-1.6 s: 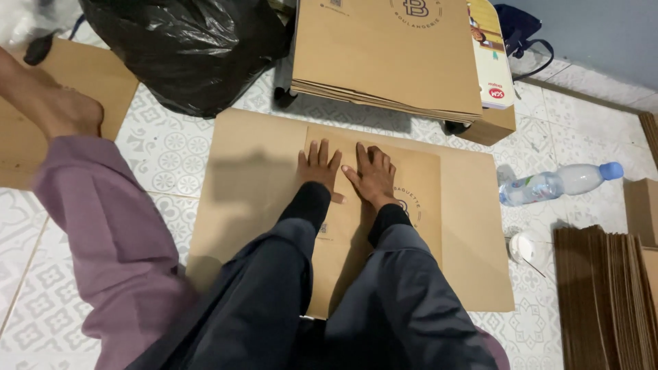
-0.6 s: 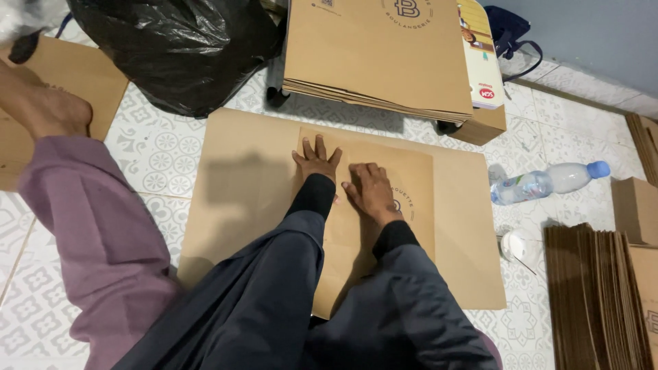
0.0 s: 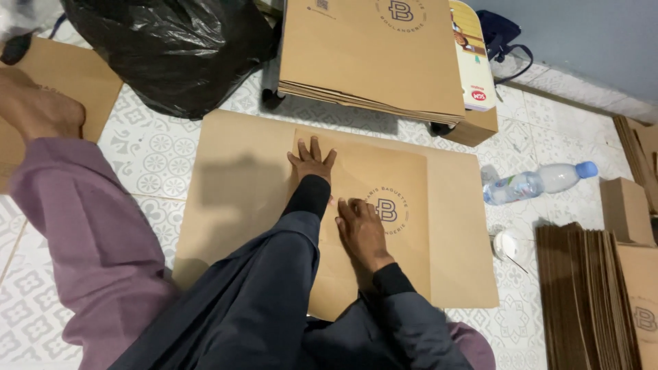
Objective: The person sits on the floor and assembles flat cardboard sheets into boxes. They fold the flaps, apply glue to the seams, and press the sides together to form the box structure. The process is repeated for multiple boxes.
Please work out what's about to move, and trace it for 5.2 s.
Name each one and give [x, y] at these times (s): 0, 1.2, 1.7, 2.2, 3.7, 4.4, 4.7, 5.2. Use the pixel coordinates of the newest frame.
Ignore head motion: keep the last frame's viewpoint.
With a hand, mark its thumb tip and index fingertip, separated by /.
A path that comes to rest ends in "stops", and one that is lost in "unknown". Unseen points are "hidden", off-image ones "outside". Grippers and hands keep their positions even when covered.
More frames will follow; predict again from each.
folded brown paper bag with logo: [359, 226] [363, 239] [364, 242] [362, 234] [363, 231] [362, 237] [356, 227] [354, 223]
left hand: [326, 200]/[333, 149] [328, 291]/[312, 255] [328, 293]/[321, 258] [330, 299]/[325, 265] [333, 305]/[331, 273] [322, 300]/[294, 258] outside outside
right hand: [338, 219]/[340, 201] [335, 276]/[340, 255] [335, 318]/[339, 289] [337, 300]/[337, 276] [338, 287]/[336, 264] [328, 207]/[337, 187] [328, 168]/[337, 146] [327, 154]/[339, 134]

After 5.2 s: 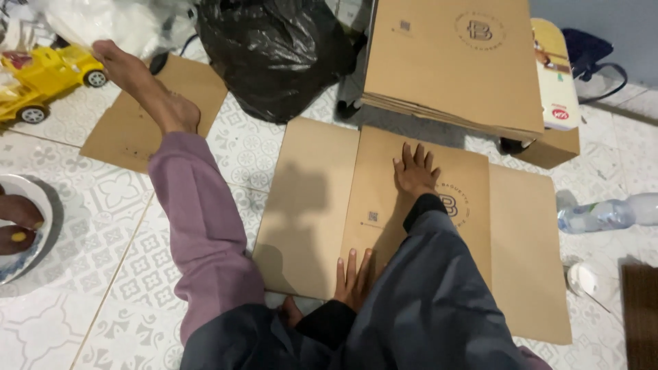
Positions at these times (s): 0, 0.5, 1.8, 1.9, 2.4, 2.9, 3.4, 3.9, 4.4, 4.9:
folded brown paper bag with logo: [419, 228] [420, 230] [422, 246] [423, 245] [433, 239] [441, 280] [456, 302] [476, 184] [472, 142] [474, 78]
left hand: [98, 55]/[106, 45] [384, 300]/[386, 270] [335, 274]/[327, 253] [335, 272]/[326, 254] [344, 284]/[340, 270] [336, 345]/[334, 311] outside/[327, 361] [350, 254]/[347, 226] [362, 200]/[353, 189] [368, 140]/[362, 136]
right hand: [394, 163]/[407, 146] [395, 234]/[401, 211] [498, 317]/[494, 304] [499, 319]/[498, 300] [520, 320]/[517, 298] outside/[528, 339] outside [581, 305]/[573, 274] [542, 246]/[549, 232] [547, 182]/[556, 184]

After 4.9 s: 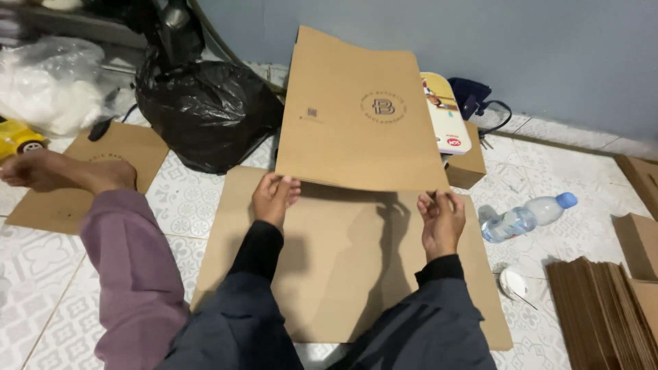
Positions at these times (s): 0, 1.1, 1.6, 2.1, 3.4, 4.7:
folded brown paper bag with logo: [360, 118] [357, 96] stops
left hand: [287, 177]/[283, 175] [298, 227]/[287, 212] [308, 325]/[303, 290] [312, 332]/[305, 292] [314, 308]/[311, 284] [302, 275]/[303, 262]
right hand: [442, 191]/[450, 192] [434, 220]/[441, 222] [477, 316]/[475, 317] [478, 318]/[495, 326] [319, 348]/[316, 343] [362, 227]/[374, 209]

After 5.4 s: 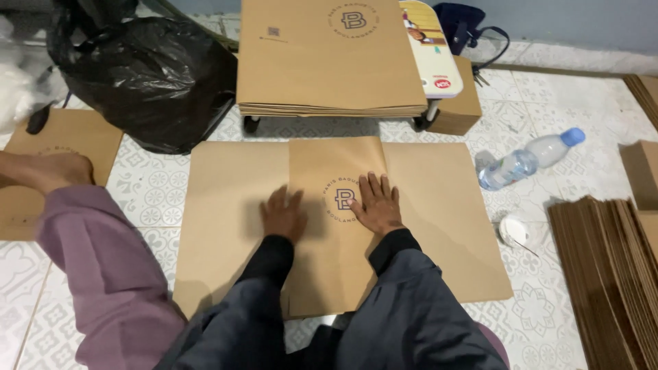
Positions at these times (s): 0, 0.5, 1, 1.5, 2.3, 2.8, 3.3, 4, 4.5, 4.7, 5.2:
left hand: [303, 214]/[300, 193] [318, 184]/[307, 163] [315, 183]/[307, 162] [315, 180]/[306, 161] [317, 183]/[307, 161] [314, 241]/[303, 213] [314, 264]/[302, 232] [315, 264]/[303, 232] [317, 266]/[301, 233] [291, 255]/[276, 230] [237, 276]/[212, 254]
right hand: [350, 201]/[363, 178] [353, 206]/[364, 179] [355, 161]/[373, 148] [357, 155]/[376, 144] [380, 220]/[379, 204] [381, 225]/[381, 205] [390, 216]/[391, 201] [400, 285]/[401, 274] [409, 318]/[418, 321] [408, 319]/[417, 324] [401, 275]/[412, 269]

